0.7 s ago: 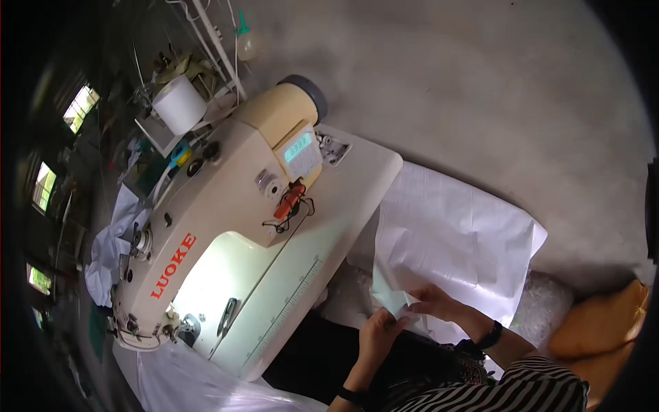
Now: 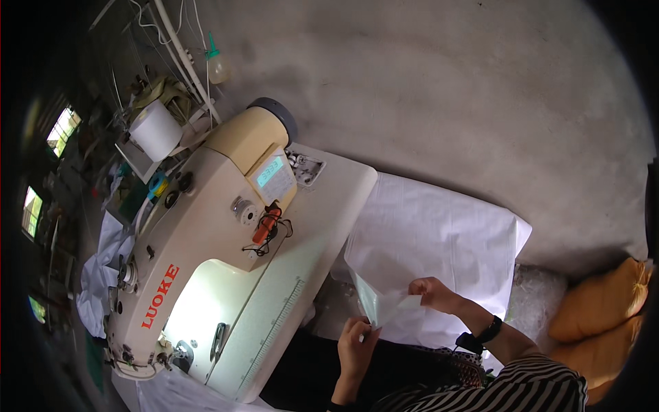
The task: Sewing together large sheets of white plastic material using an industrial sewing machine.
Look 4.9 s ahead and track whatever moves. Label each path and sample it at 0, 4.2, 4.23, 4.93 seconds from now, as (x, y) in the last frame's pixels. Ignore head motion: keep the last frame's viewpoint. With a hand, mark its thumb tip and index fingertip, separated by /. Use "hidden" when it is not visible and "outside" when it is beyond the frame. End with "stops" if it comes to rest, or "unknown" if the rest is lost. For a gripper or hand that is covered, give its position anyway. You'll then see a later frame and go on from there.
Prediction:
white woven plastic sheet: (427, 252) outside outside outside
left hand: (379, 329)/(368, 332) (174, 392)/(154, 383) (168, 389)/(149, 381) outside/(123, 409)
right hand: (419, 305)/(419, 301) (368, 410)/(361, 411) (372, 410)/(364, 411) (230, 388)/(219, 390)

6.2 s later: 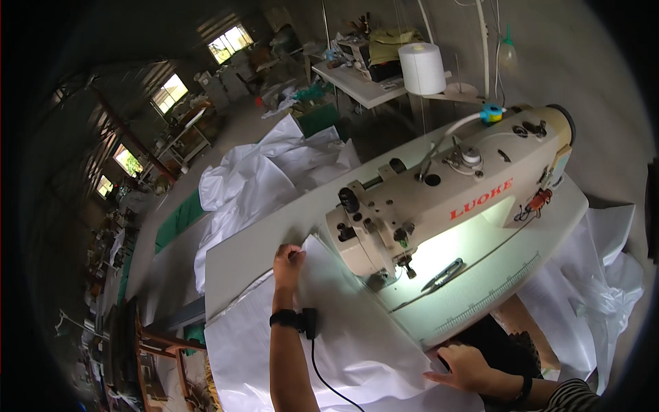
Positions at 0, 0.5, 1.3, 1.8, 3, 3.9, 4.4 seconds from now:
white woven plastic sheet: (327, 340) (336, 363) (343, 370) (377, 369) (384, 387) (334, 379) (343, 373)
left hand: (301, 254)/(298, 252) (313, 263)/(309, 259) (327, 278)/(325, 275) (375, 293)/(373, 290) (395, 294)/(402, 285) (403, 311)/(391, 285) (401, 307)/(389, 285)
right hand: (424, 377)/(437, 360) (415, 386)/(409, 388) (425, 388)/(428, 385) (446, 359)/(447, 363) (446, 354)/(446, 348) (428, 352)/(420, 331) (419, 345)/(414, 320)

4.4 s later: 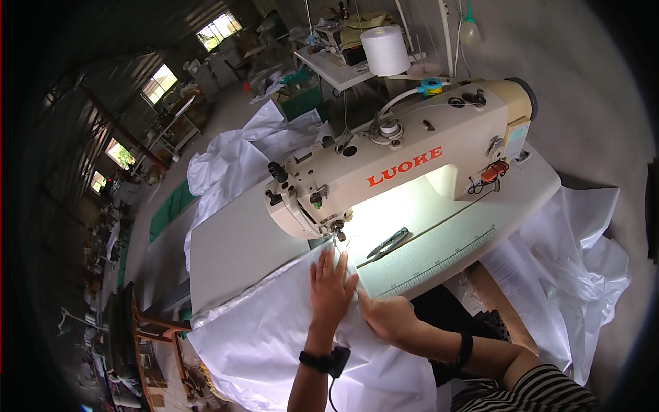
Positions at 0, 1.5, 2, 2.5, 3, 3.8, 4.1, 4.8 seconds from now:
white woven plastic sheet: (299, 335) (307, 332) (302, 338) (298, 346) (297, 356) (294, 374) (294, 361) (298, 374)
left hand: (355, 276)/(343, 254) (398, 400)/(403, 387) (387, 400)/(352, 383) outside outside outside outside outside
right hand: (369, 312)/(365, 288) (417, 314)/(413, 307) (399, 359)/(397, 345) outside outside outside (372, 402)/(382, 396) outside

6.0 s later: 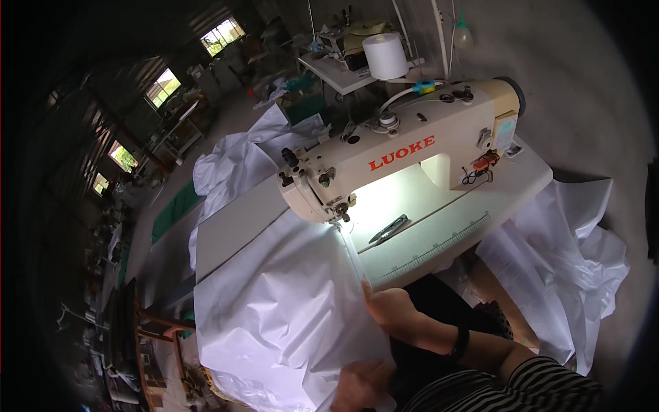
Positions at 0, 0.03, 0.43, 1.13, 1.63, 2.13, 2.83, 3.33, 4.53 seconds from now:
white woven plastic sheet: (288, 309) (289, 305) (275, 275) (271, 270) (271, 280) (270, 275) (275, 284) (285, 292) (280, 291)
large translucent glossy plastic sheet: (257, 397) (258, 395) (278, 379) (292, 377) (302, 395) (296, 388) (334, 401) (293, 404) (276, 402)
left hand: (388, 375)/(386, 373) (384, 370)/(385, 368) (360, 308)/(364, 308) (361, 303)/(362, 297) (350, 344)/(332, 323) (338, 344)/(336, 322) (301, 374)/(302, 361) (381, 387)/(377, 384) (332, 391)/(332, 393)
right hand: (377, 303)/(369, 278) (376, 301)/(368, 277) (361, 274)/(356, 259) (353, 266)/(352, 251) (362, 271)/(351, 249) (359, 260)/(351, 238) (362, 352)/(363, 358) (399, 401)/(401, 394) (381, 371)/(395, 362)

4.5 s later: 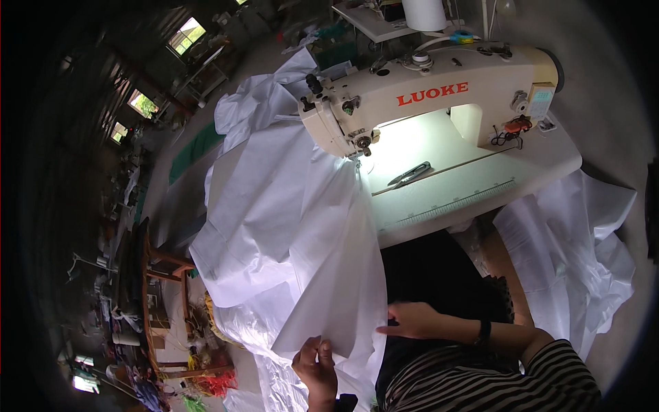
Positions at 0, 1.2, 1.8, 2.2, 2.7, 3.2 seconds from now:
white woven plastic sheet: (288, 227) (288, 231) (283, 220) (285, 215) (291, 215) (274, 210)
large translucent glossy plastic sheet: (268, 345) (268, 342) (263, 326) (273, 328) (277, 326) (335, 319)
left hand: (326, 340)/(326, 343) (397, 346)/(400, 342) (399, 345)/(400, 334) (405, 332)/(412, 322) (366, 309)/(355, 301) (296, 301)/(297, 297)
right hand: (379, 327)/(395, 319) (407, 307)/(409, 306) (377, 217)/(369, 195) (395, 252)/(386, 222) (404, 282)/(397, 252) (386, 247)/(376, 216)

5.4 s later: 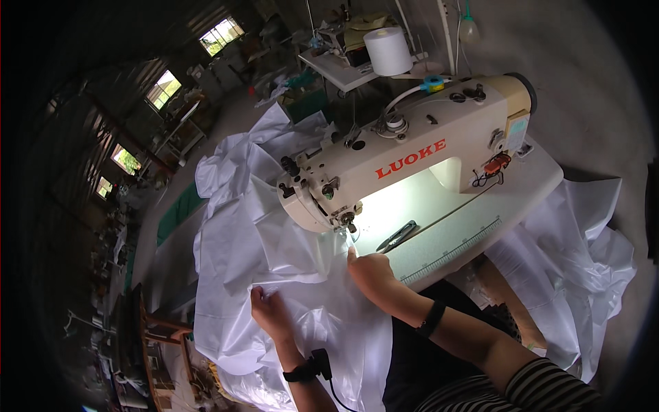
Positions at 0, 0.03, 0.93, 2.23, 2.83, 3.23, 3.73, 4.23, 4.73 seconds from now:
white woven plastic sheet: (263, 263) (262, 263) (258, 259) (237, 292) (169, 256) (216, 220) (229, 235) (241, 242) (239, 224)
large translucent glossy plastic sheet: (329, 345) (330, 345) (332, 337) (306, 377) (243, 334) (265, 324) (287, 331) (296, 330) (289, 328)
left hand: (269, 294)/(265, 291) (269, 293)/(265, 290) (274, 293)/(265, 289) (372, 382)/(359, 378) (327, 402)/(316, 388) (320, 400)/(316, 390) (364, 378)/(356, 357) (299, 336)/(286, 315) (175, 285)/(152, 269)
right hand: (364, 267)/(351, 247) (364, 267)/(351, 247) (359, 262)/(352, 243) (377, 359)/(368, 354) (299, 347)/(291, 345) (398, 381)/(391, 376) (401, 364)/(397, 356) (401, 354)/(399, 353) (406, 341)/(407, 345)

